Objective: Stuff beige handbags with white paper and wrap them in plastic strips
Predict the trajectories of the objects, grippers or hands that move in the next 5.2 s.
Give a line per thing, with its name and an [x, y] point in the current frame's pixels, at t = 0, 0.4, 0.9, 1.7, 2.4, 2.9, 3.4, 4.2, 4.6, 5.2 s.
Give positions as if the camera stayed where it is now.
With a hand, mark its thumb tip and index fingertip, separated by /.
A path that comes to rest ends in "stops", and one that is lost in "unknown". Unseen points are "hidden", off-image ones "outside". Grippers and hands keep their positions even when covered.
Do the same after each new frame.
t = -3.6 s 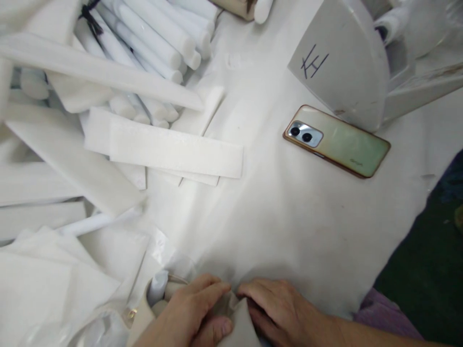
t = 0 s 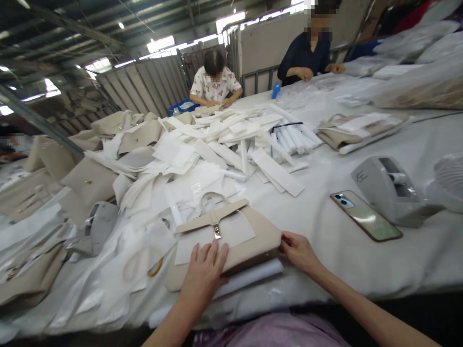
white foam roll: [242, 280] [229, 291] [248, 268] [238, 270] [225, 273] [225, 273] [225, 273] [225, 273] [225, 273] hidden
clear plastic strip: [250, 198] [250, 198] [250, 198] [250, 198] [250, 198] [245, 194] [238, 193] [236, 207] [247, 223] [253, 227]
left hand: [222, 270]/[227, 244] [226, 257]/[231, 242] [245, 284]/[233, 240] [235, 261]/[244, 250] [239, 265]/[253, 243] [249, 262]/[253, 243] [250, 255]/[253, 242] [245, 264]/[255, 244] [241, 266]/[255, 245] [234, 269]/[253, 247]
right hand: [279, 240]/[276, 245] [273, 281]/[268, 272] [282, 265]/[274, 260] [269, 264]/[258, 246] [262, 198]/[262, 203] [241, 189]/[244, 190] [232, 183]/[234, 185] [239, 207]/[239, 210] [258, 237]/[250, 240] [271, 258]/[262, 261]

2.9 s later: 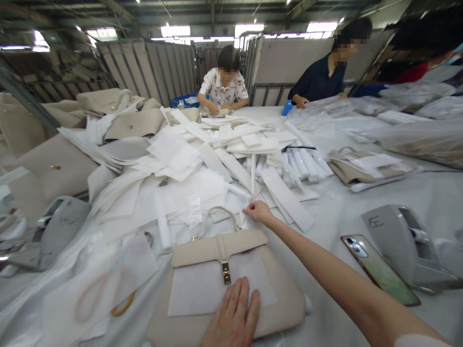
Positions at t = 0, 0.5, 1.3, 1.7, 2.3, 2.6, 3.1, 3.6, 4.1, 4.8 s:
beige handbag with gold clasp: [226, 287] [226, 286] [224, 294] [220, 296] [221, 297] [221, 299] [221, 299] [220, 299] [223, 311] [227, 314]
clear plastic strip: [246, 217] [239, 214] [242, 242] [254, 268] [264, 279] [265, 278] [269, 269] [264, 287] [268, 299] [277, 304]
left hand: [248, 316]/[256, 292] [250, 309]/[256, 291] [242, 320]/[260, 296] [237, 321]/[259, 297] [228, 326]/[256, 299] [235, 331]/[273, 300] unknown
right hand: [243, 210]/[246, 212] [233, 201]/[236, 204] [247, 244]/[246, 248] [268, 292]/[255, 292] [285, 332]/[272, 332] [296, 339]/[276, 336] [281, 314]/[270, 300] outside/[299, 326] outside outside

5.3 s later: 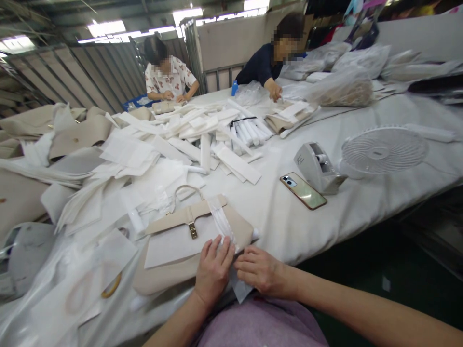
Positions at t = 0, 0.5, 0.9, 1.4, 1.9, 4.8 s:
clear plastic strip: [224, 227] [220, 221] [218, 218] [219, 218] [223, 218] [221, 222]
left hand: [229, 258]/[235, 246] [230, 259]/[233, 254] [225, 242]/[228, 244] [226, 246]/[231, 237] [231, 258]/[234, 241] [232, 257]/[235, 243]
right hand: [242, 269]/[240, 274] [237, 239]/[227, 245] [227, 231]/[229, 238] [227, 229]/[230, 232] [226, 224]/[228, 223] [326, 204]/[329, 207]

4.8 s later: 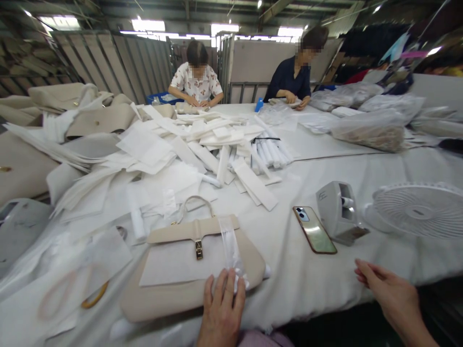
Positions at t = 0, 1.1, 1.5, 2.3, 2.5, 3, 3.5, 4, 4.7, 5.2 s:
beige handbag with gold clasp: [195, 268] [194, 267] [195, 265] [189, 264] [194, 260] [193, 261] [184, 264] [190, 258] [168, 264] [173, 266]
white foam roll: [192, 310] [192, 310] [192, 310] [192, 310] [183, 309] [162, 305] [157, 301] [157, 302] [132, 307] [137, 313]
clear plastic strip: [231, 251] [231, 260] [231, 254] [221, 241] stops
left hand: [238, 297]/[243, 280] [237, 295]/[240, 278] [237, 293]/[240, 278] [195, 311]/[202, 290] [119, 316]/[104, 296] [131, 309]/[126, 282] [135, 316]/[131, 273] [140, 308]/[143, 280] [110, 308]/[123, 278] [125, 300]/[140, 281]
right hand: [353, 258]/[356, 262] [232, 255]/[230, 257] [225, 226]/[228, 220] [226, 257]/[215, 241] [223, 264]/[214, 243] [224, 270]/[213, 241] [178, 303]/[166, 256] [189, 289]/[171, 259] [177, 286]/[144, 274] [167, 289]/[143, 279]

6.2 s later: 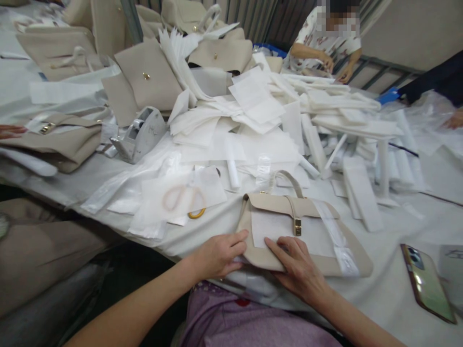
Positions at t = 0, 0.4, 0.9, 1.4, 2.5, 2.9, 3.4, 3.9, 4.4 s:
beige handbag with gold clasp: [299, 237] [300, 236] [306, 239] [305, 238] [302, 234] [304, 235] [304, 239] [305, 240] [311, 240]
clear plastic strip: [263, 173] [263, 173] [263, 173] [263, 173] [272, 175] [273, 176] [273, 176] [275, 175] [280, 218]
left hand: [240, 266]/[245, 249] [237, 254]/[245, 252] [273, 283]/[260, 250] [275, 282]/[280, 241] [288, 280]/[275, 240] [289, 278]/[276, 241] [286, 275]/[277, 241] [283, 277]/[278, 241] [283, 277]/[280, 244]
right hand: [271, 260]/[266, 237] [273, 263]/[258, 235] [271, 263]/[254, 239] [290, 235]/[273, 212] [265, 157]/[270, 159] [268, 157]/[271, 158] [272, 157]/[272, 158] [278, 157]/[277, 160] [303, 236]/[284, 220]

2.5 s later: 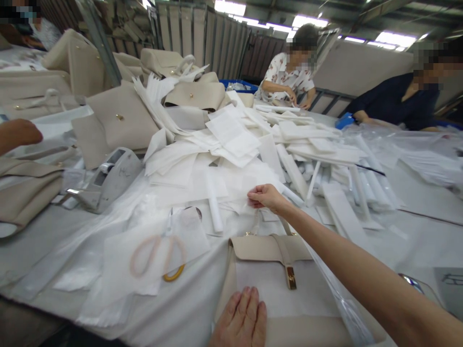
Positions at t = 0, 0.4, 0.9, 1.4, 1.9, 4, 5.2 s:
beige handbag with gold clasp: [293, 294] [295, 296] [296, 300] [297, 300] [303, 300] [288, 283] [312, 310]
clear plastic strip: [254, 212] [255, 213] [255, 214] [255, 214] [266, 271] hidden [276, 321]
left hand: outside/[264, 305] outside/[265, 306] outside/[266, 306] outside/[268, 307] outside/[270, 311] outside/[258, 305] outside/[272, 324]
right hand: [244, 194]/[249, 196] [248, 194]/[251, 195] [251, 194]/[251, 196] [256, 197]/[255, 201] [295, 298]/[270, 279] unknown

